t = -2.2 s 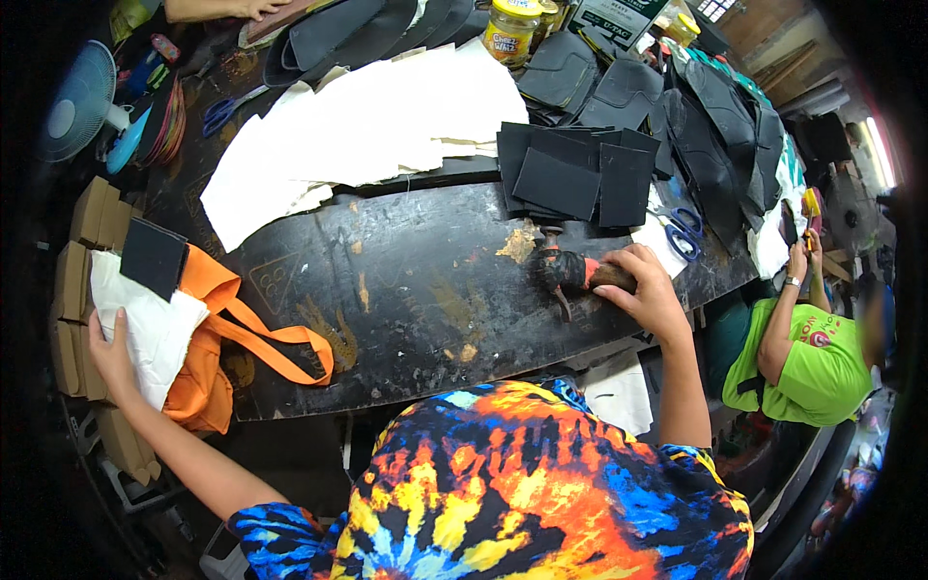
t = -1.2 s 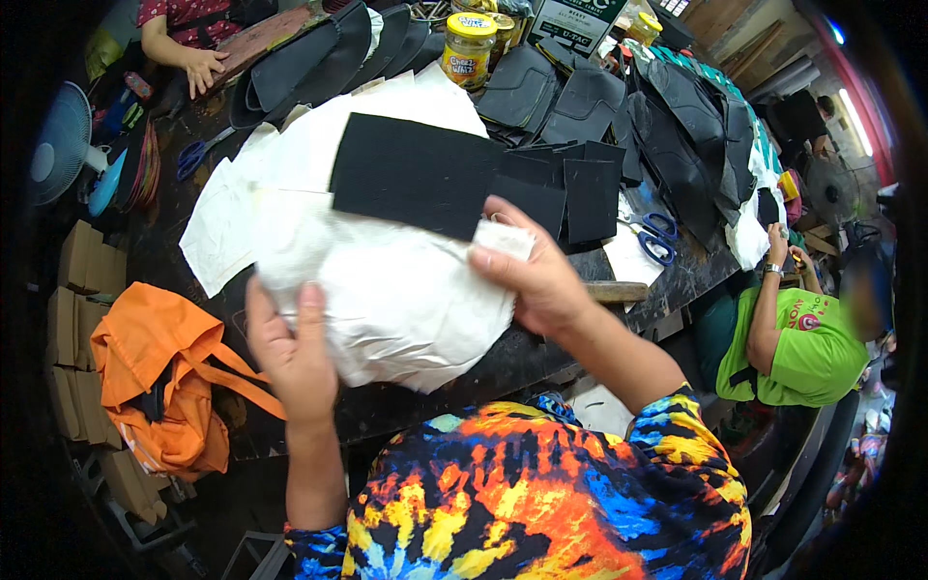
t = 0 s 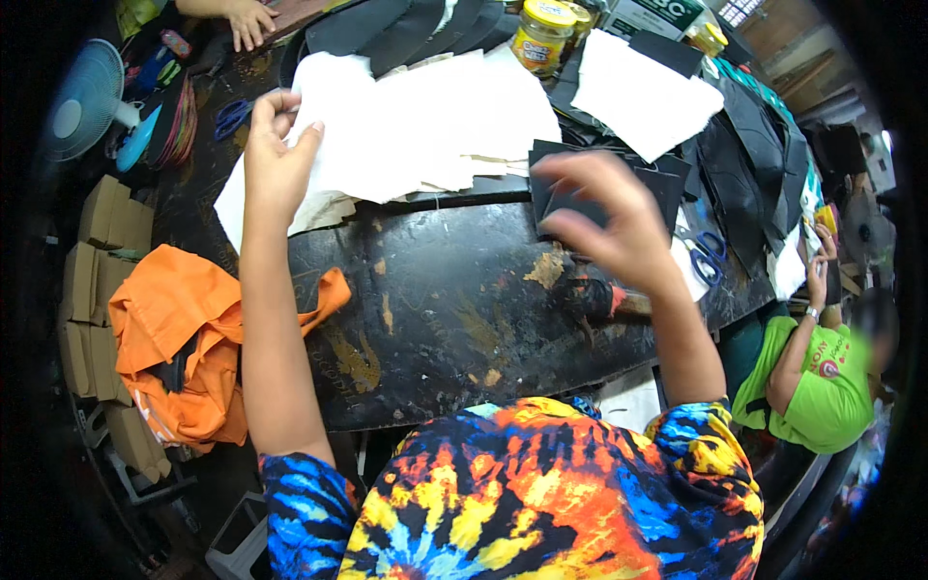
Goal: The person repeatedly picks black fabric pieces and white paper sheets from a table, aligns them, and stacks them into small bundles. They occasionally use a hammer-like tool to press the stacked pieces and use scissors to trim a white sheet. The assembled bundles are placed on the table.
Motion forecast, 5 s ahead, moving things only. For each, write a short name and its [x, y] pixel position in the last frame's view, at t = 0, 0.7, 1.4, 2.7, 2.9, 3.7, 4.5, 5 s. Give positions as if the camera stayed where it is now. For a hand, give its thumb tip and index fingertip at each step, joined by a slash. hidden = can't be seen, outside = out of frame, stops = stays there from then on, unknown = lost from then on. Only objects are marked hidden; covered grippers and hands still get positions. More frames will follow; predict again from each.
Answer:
white sheet: [334, 116] [424, 270] [410, 297] stops
black fabric rectangle: [590, 201] [588, 203] [587, 235] [481, 285] stops
white sheet: hidden hidden hidden hidden hidden [417, 121] [415, 106] [431, 260]
left hand: [319, 127]/[309, 93] [413, 278]/[392, 205] [366, 321]/[357, 272] [473, 350]/[449, 248] [471, 350]/[460, 259] [449, 315]/[427, 234] [369, 70]/[367, 57] [353, 240]/[342, 211]
right hand: [557, 223]/[557, 172] [601, 224]/[608, 204] [613, 241]/[614, 218] [501, 296]/[487, 274] [499, 300]/[486, 275] [562, 312]/[568, 249] [584, 226]/[577, 179] [495, 203]/[468, 179]

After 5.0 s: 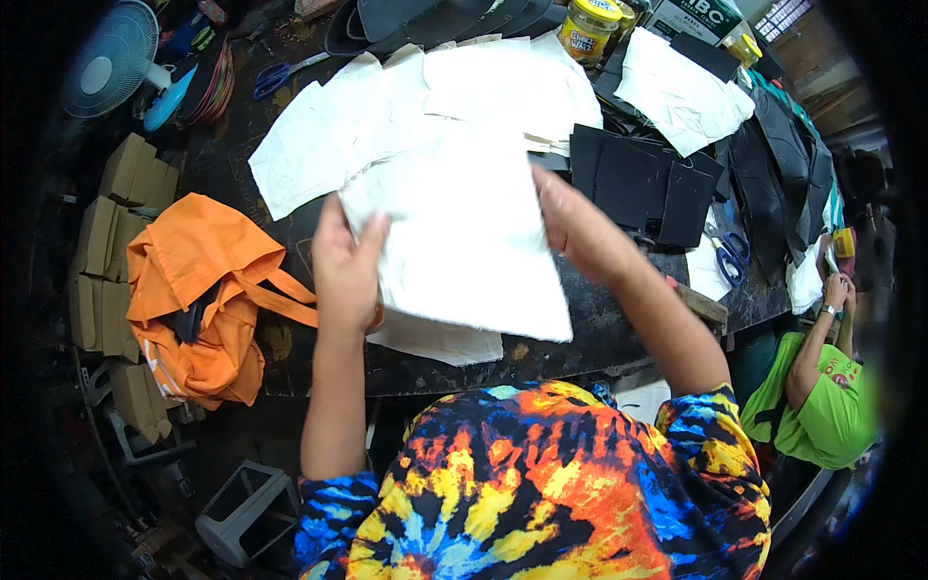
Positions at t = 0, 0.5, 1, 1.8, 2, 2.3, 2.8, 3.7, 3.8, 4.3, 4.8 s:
white sheet: [461, 239] [431, 278] [431, 276] [431, 276] [431, 276] [431, 276] [431, 276] [431, 276] [431, 276] [431, 276] hidden
black fabric rectangle: hidden [632, 185] [632, 185] [607, 244] [542, 278] [512, 268] stops
white sheet: hidden hidden hidden hidden hidden hidden hidden [496, 87] [496, 87] [503, 82] [428, 266]
left hand: [382, 213]/[373, 183] [373, 265]/[367, 240] [379, 269]/[350, 229] [453, 299]/[446, 262] [476, 316]/[465, 264] [479, 323]/[466, 264] [487, 310]/[464, 264] [479, 302]/[464, 260] [449, 208]/[428, 168] [457, 57]/[440, 50] [372, 268]/[338, 222]
right hand: [531, 186]/[503, 162] [498, 287]/[483, 247] [549, 252]/[549, 218] [619, 246]/[620, 223] [554, 266]/[538, 229] [518, 272]/[504, 249] [515, 276]/[501, 251] [495, 289]/[479, 241] [518, 241]/[499, 180] [543, 127]/[548, 88] [547, 174]/[545, 137]

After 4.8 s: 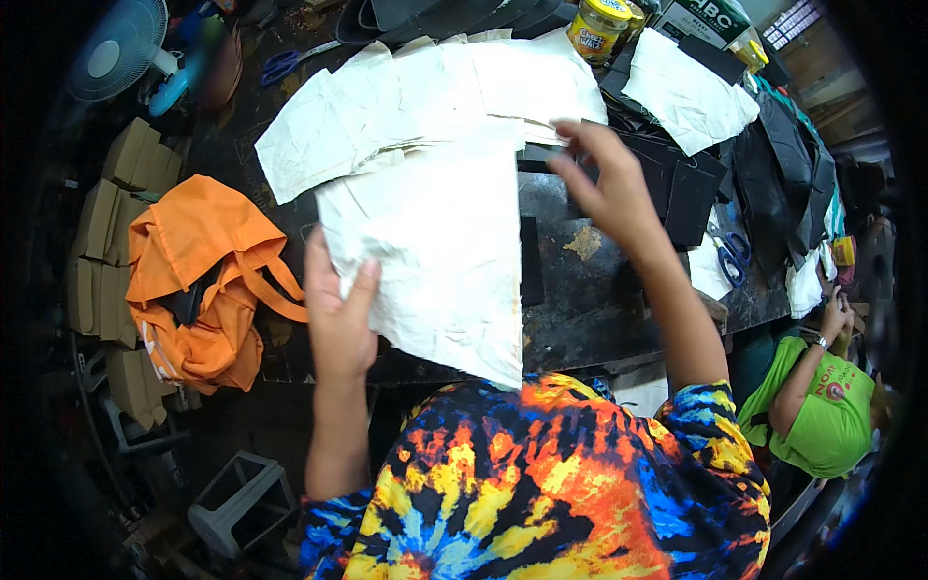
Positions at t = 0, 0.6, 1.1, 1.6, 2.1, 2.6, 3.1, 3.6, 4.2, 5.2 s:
black fabric rectangle: hidden hidden [636, 186] [634, 192] [574, 269] [587, 312] [558, 268] [662, 205] [514, 260] [510, 261]
black fabric rectangle: hidden hidden hidden hidden [541, 289] [544, 338] [555, 323] [595, 276] [597, 266] [597, 266]
left hand: [375, 254]/[343, 207] [380, 275]/[357, 240] [369, 284]/[321, 241] [482, 294]/[463, 225] [468, 287]/[455, 232] [464, 285]/[455, 236] [531, 352]/[520, 305] [559, 302]/[583, 278] [467, 293]/[456, 254] [490, 311]/[484, 261]
right hand: [553, 167]/[552, 131] [495, 299]/[491, 257] [630, 195]/[642, 161] [652, 178]/[655, 144] [577, 267]/[570, 219] [580, 305]/[569, 291] [549, 262]/[546, 206] [669, 210]/[708, 141] [511, 274]/[523, 181] [516, 256]/[495, 229]

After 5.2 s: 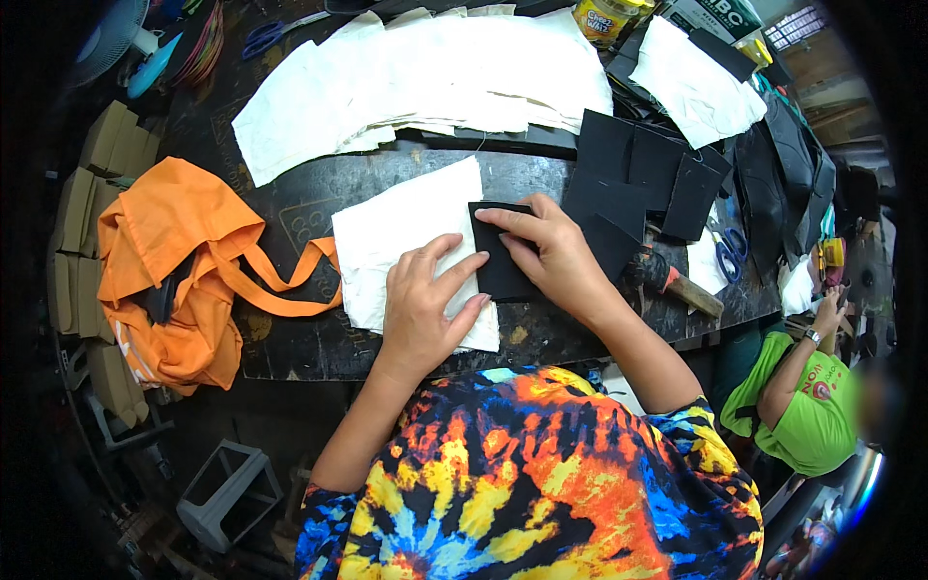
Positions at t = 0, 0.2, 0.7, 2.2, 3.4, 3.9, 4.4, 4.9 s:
black fabric rectangle: [508, 251] [509, 250] [527, 269] stops
white sheet: hidden hidden [512, 56] [553, 2] [410, 259] [405, 256] [522, 295] [419, 215]
blue-handled scissors: [725, 246] [725, 246] [725, 246] [725, 246] [725, 246] [725, 246] [725, 246] [709, 233]
left hand: [481, 301]/[477, 248] [479, 301]/[477, 264] [473, 69]/[443, 61] outside [356, 281]/[352, 230] [354, 289]/[352, 245] [491, 275]/[486, 217] [373, 166]/[378, 122]
right hand: [510, 243]/[488, 214] [495, 252]/[487, 217] [557, 151]/[565, 104] [515, 65]/[518, 45] [472, 224]/[476, 163] [443, 158]/[459, 141] [547, 247]/[540, 207] [716, 254]/[718, 226]

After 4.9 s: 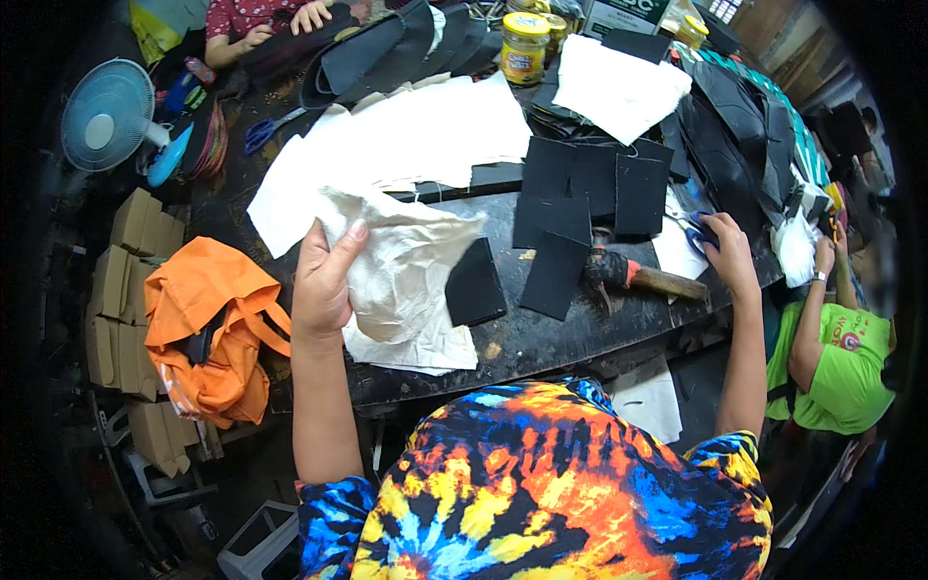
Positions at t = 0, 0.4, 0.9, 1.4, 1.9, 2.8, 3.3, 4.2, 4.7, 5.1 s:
white sheet: [399, 264] [393, 291] [453, 308] [429, 290] [416, 293] [435, 302] [490, 310] [538, 324] [555, 327] [560, 338]
blue-handled scissors: [696, 228] [746, 251] [549, 324] [545, 328] [548, 335] [559, 348] [590, 354] [605, 356] [613, 356] [666, 308]
left hand: [355, 230]/[357, 196] [306, 238]/[325, 193] [407, 258]/[378, 188] [397, 273]/[371, 189] [378, 281]/[335, 203] [443, 313]/[410, 272] [503, 324]/[479, 281] [551, 347]/[546, 307] [567, 354]/[566, 308] [558, 367]/[565, 322]
right hand: [710, 246]/[705, 218] [739, 277]/[749, 270] [559, 355]/[534, 359] [550, 372]/[563, 351] [548, 377]/[572, 354] [559, 397]/[582, 367] [583, 399]/[601, 374] [593, 403]/[612, 375] [595, 397]/[614, 373] [643, 333]/[659, 323]

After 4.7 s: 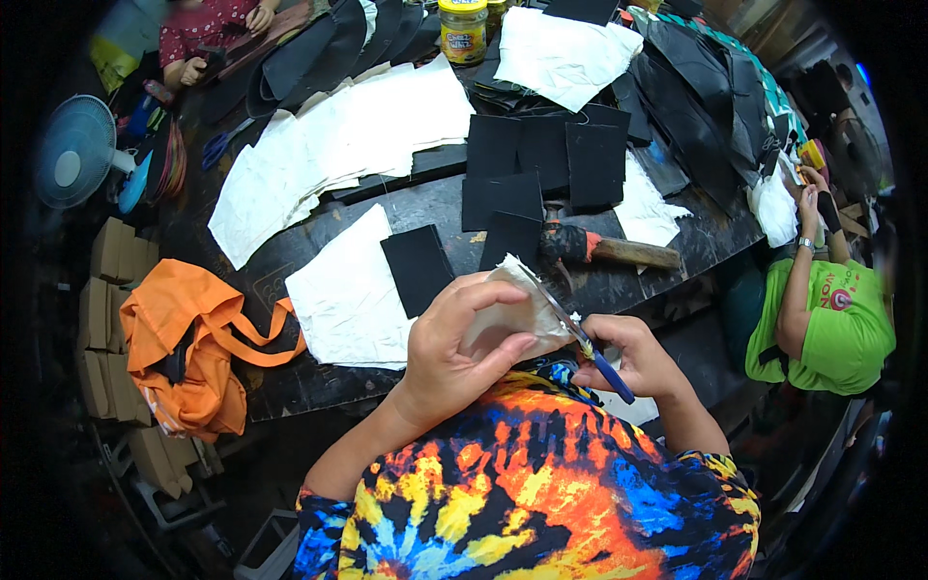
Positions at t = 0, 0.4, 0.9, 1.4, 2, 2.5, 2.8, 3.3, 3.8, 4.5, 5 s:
black fabric rectangle: [510, 242] [510, 242] [510, 242] [510, 242] [510, 242] [510, 242] [510, 242] [517, 256] [522, 244] [477, 257] [435, 271]
black fabric rectangle: [502, 199] [502, 199] [502, 199] [502, 199] [502, 199] [502, 199] [502, 199] [502, 199] [479, 211] [447, 205] [454, 220]
white sheet: [515, 312] [520, 324] [310, 377] [365, 298] [378, 301] [376, 303] [360, 300] stops
blue-handled scissors: [581, 338] [638, 282] [643, 250] [647, 218] stops
left hand: [528, 340]/[519, 292] [518, 355]/[518, 308] [288, 397]/[272, 362] [370, 247]/[374, 226] [374, 233]/[383, 213] [370, 230]/[376, 201] [513, 347]/[515, 324] [559, 365]/[566, 354] [446, 393]/[437, 387] [439, 327]/[399, 236] [443, 335]/[394, 239]
right hand: [568, 382]/[588, 354] [617, 309]/[634, 297] [599, 245]/[596, 224] [419, 338]/[425, 291] [444, 357]/[443, 335] [506, 357]/[504, 346] [558, 342]/[528, 312] [527, 235]/[527, 210] [513, 225]/[512, 215] [476, 243]/[463, 192] [447, 273]/[405, 220]

